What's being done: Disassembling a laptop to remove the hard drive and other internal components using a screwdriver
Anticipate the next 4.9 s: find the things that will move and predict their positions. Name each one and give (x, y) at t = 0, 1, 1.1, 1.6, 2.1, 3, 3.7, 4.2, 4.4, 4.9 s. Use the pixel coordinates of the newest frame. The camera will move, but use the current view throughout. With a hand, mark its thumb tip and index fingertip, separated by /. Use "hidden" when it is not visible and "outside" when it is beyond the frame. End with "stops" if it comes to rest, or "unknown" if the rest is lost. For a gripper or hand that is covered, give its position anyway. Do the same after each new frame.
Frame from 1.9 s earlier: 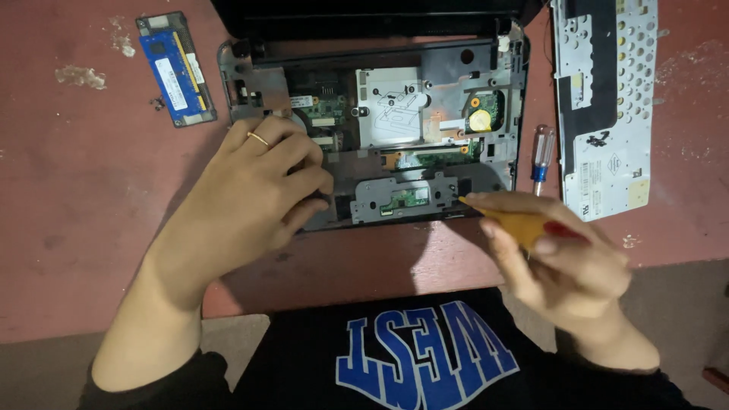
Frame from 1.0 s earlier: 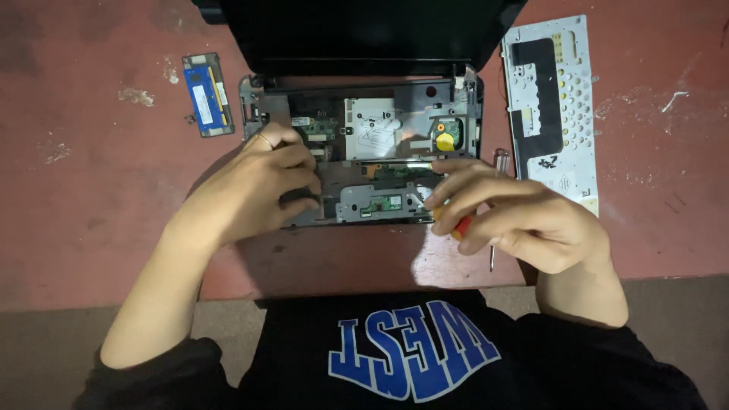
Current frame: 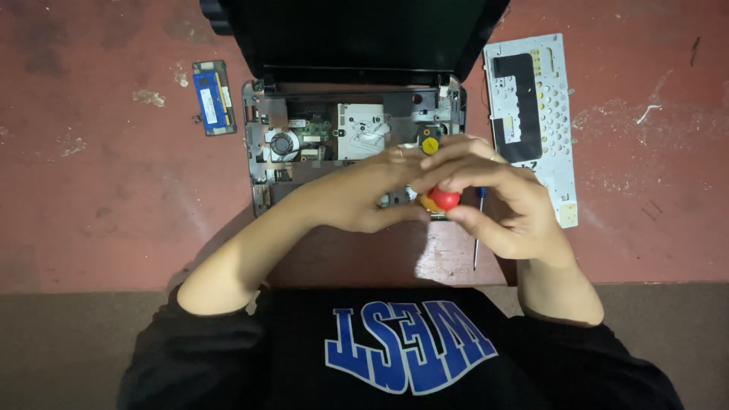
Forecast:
yellow screwdriver with red cap: (436, 200) (436, 213) (439, 209) (433, 199) (436, 198) (462, 201) (508, 194) (486, 193) (477, 187) (472, 173)
left hand: (432, 222)/(442, 203) (436, 224)/(434, 207) (439, 227)/(440, 201) (434, 215)/(445, 197) (428, 212)/(440, 200) (408, 215)/(408, 190) (391, 197)/(392, 195) (284, 193)/(300, 179) (282, 192)/(302, 174) (297, 191)/(303, 184)
right hand: (445, 215)/(440, 190) (434, 244)/(435, 197) (440, 226)/(439, 194) (445, 218)/(436, 197) (447, 217)/(446, 184) (485, 208)/(476, 205) (538, 202)/(558, 182) (489, 168)/(499, 131) (477, 163)/(485, 130) (452, 183)/(457, 162)

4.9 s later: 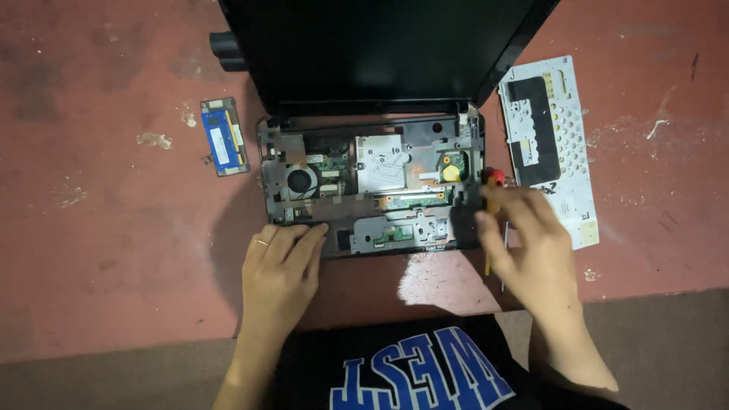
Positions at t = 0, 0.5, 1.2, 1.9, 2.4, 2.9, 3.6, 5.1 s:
silver metal touchpad bracket: (394, 233) (394, 233) (397, 232) (248, 267) (244, 289) (227, 292) (244, 263) (280, 235)
dark gray laptop top frame: (371, 202) (371, 202) (371, 202) (371, 202) (367, 205) (382, 209) (673, 181) (638, 152)
left hand: (319, 235)/(325, 228) (316, 236)/(322, 223) (369, 253)/(353, 218) (211, 259)/(208, 234) (208, 264)/(216, 244) (190, 259)/(199, 235) (217, 227)/(230, 212) (260, 203)/(277, 191)
right hand: (478, 216)/(482, 195) (431, 252)/(437, 218) (432, 249)/(441, 227) (402, 290)/(414, 211) (380, 268)/(368, 180) (386, 278)/(391, 202) (610, 262)/(682, 183) (612, 159)/(666, 134)

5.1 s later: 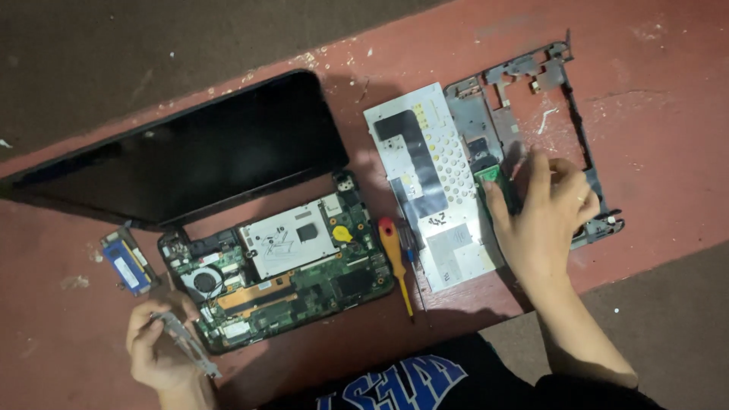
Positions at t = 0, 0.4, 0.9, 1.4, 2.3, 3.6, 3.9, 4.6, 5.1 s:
yellow screwdriver with red cap: (396, 262) (396, 262) (396, 262) (396, 262) (396, 262) (396, 262) (396, 262) (388, 259) (373, 256)
silver metal touchpad bracket: (188, 344) (194, 345) (183, 334) (145, 266) (141, 260) stops
blue RAM module on small gray cover: (128, 262) (128, 262) (128, 262) (122, 267) (112, 277) hidden (111, 275) stops
left hand: (156, 327)/(170, 309) (161, 328)/(176, 310) (143, 318)/(150, 303) (118, 252)/(97, 228) (131, 311)/(76, 253) (164, 309)/(123, 259) (271, 300)/(255, 262) (316, 273)/(306, 237) (314, 275)/(305, 235)
right hand: (482, 185)/(528, 151) (371, 294)/(369, 285) (361, 301)/(365, 297) (364, 297)/(374, 292) (383, 283)/(394, 278) (392, 284)/(402, 261) (376, 268)/(392, 231) (377, 252)/(384, 222) (376, 271)/(395, 245)

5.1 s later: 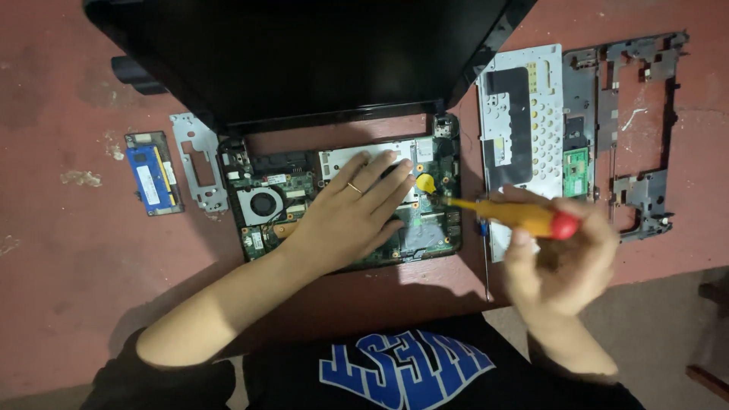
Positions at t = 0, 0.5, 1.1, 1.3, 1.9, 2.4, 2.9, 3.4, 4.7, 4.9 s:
yellow screwdriver with red cap: (507, 213) (477, 224) (470, 229) (464, 237) (439, 224) (453, 213) (464, 216) (458, 223) (451, 216) (476, 198)
left hand: (403, 222)/(411, 177) (401, 219)/(411, 176) (401, 217)/(409, 179) (402, 218)/(407, 181) (406, 221)/(427, 190) (459, 238)/(459, 193) (451, 232)/(465, 203) (453, 238)/(454, 213) (450, 245)/(447, 197) (409, 214)/(409, 190)
right hand: (527, 229)/(563, 206) (480, 240)/(507, 228) (457, 233)/(487, 232) (450, 247)/(477, 247) (465, 249)/(450, 234) (469, 234)/(472, 185) (458, 235)/(480, 187) (459, 242)/(471, 212) (452, 242)/(470, 202) (495, 206)/(505, 175)

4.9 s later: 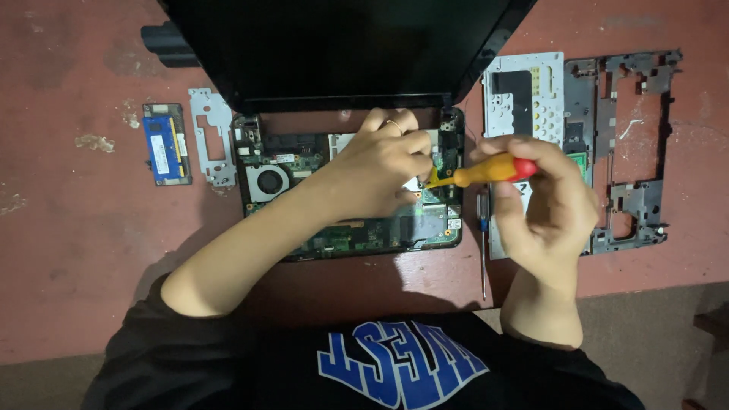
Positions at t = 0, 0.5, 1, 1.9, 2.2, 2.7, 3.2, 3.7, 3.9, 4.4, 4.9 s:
yellow screwdriver with red cap: (481, 173) (493, 176) (537, 170) (491, 163) (499, 159) (499, 152) (486, 136) (476, 141) (477, 140) (477, 118) (465, 144)
left hand: (412, 203)/(414, 178) (419, 193)/(414, 185) (358, 176)/(372, 179) (98, 177)/(102, 178) (103, 178)/(114, 175) (197, 193)/(206, 170) (339, 223)/(350, 195) (338, 219)/(352, 193) (338, 219)/(352, 192) (342, 220)/(355, 197) (427, 147)/(448, 97)
right hand: (499, 184)/(509, 152) (504, 187)/(533, 165) (570, 169)/(623, 164) (514, 169)/(509, 154) (515, 161)/(524, 145) (510, 167)/(547, 146) (484, 148)/(516, 138) (473, 158)/(503, 145) (475, 155)/(504, 144) (461, 112)/(485, 105) (485, 132)/(458, 127)

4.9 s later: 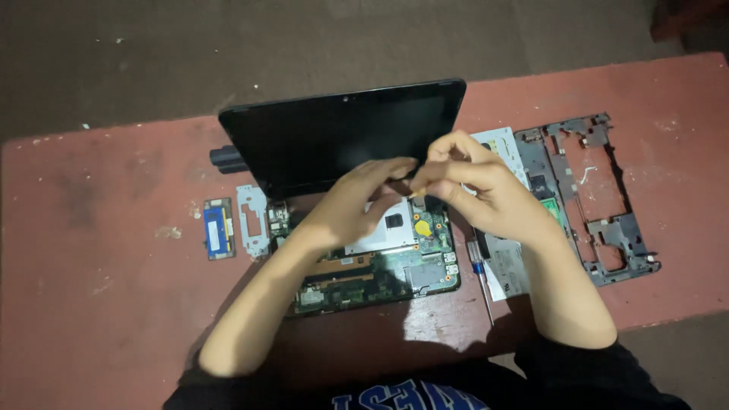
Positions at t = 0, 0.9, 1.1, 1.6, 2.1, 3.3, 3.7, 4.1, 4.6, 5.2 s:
yellow screwdriver with red cap: (419, 189) (420, 190) (431, 177) (430, 178) (424, 175) (431, 170) (428, 174) (433, 169) (450, 178) (446, 179)
left hand: (403, 200)/(411, 165) (437, 197)/(426, 177) (429, 195)/(430, 173) (428, 188)/(433, 176) (426, 190)/(427, 175) (426, 185)/(435, 173) (428, 192)/(443, 165) (437, 193)/(434, 173) (396, 201)/(404, 198) (392, 200)/(408, 199)
right hand: (430, 179)/(412, 179) (423, 199)/(411, 175) (436, 181)/(422, 158) (438, 178)/(423, 156) (431, 179)/(418, 159) (432, 181)/(432, 143) (430, 185)/(427, 148) (432, 168)/(430, 145) (446, 174)/(452, 155) (456, 191)/(457, 173)

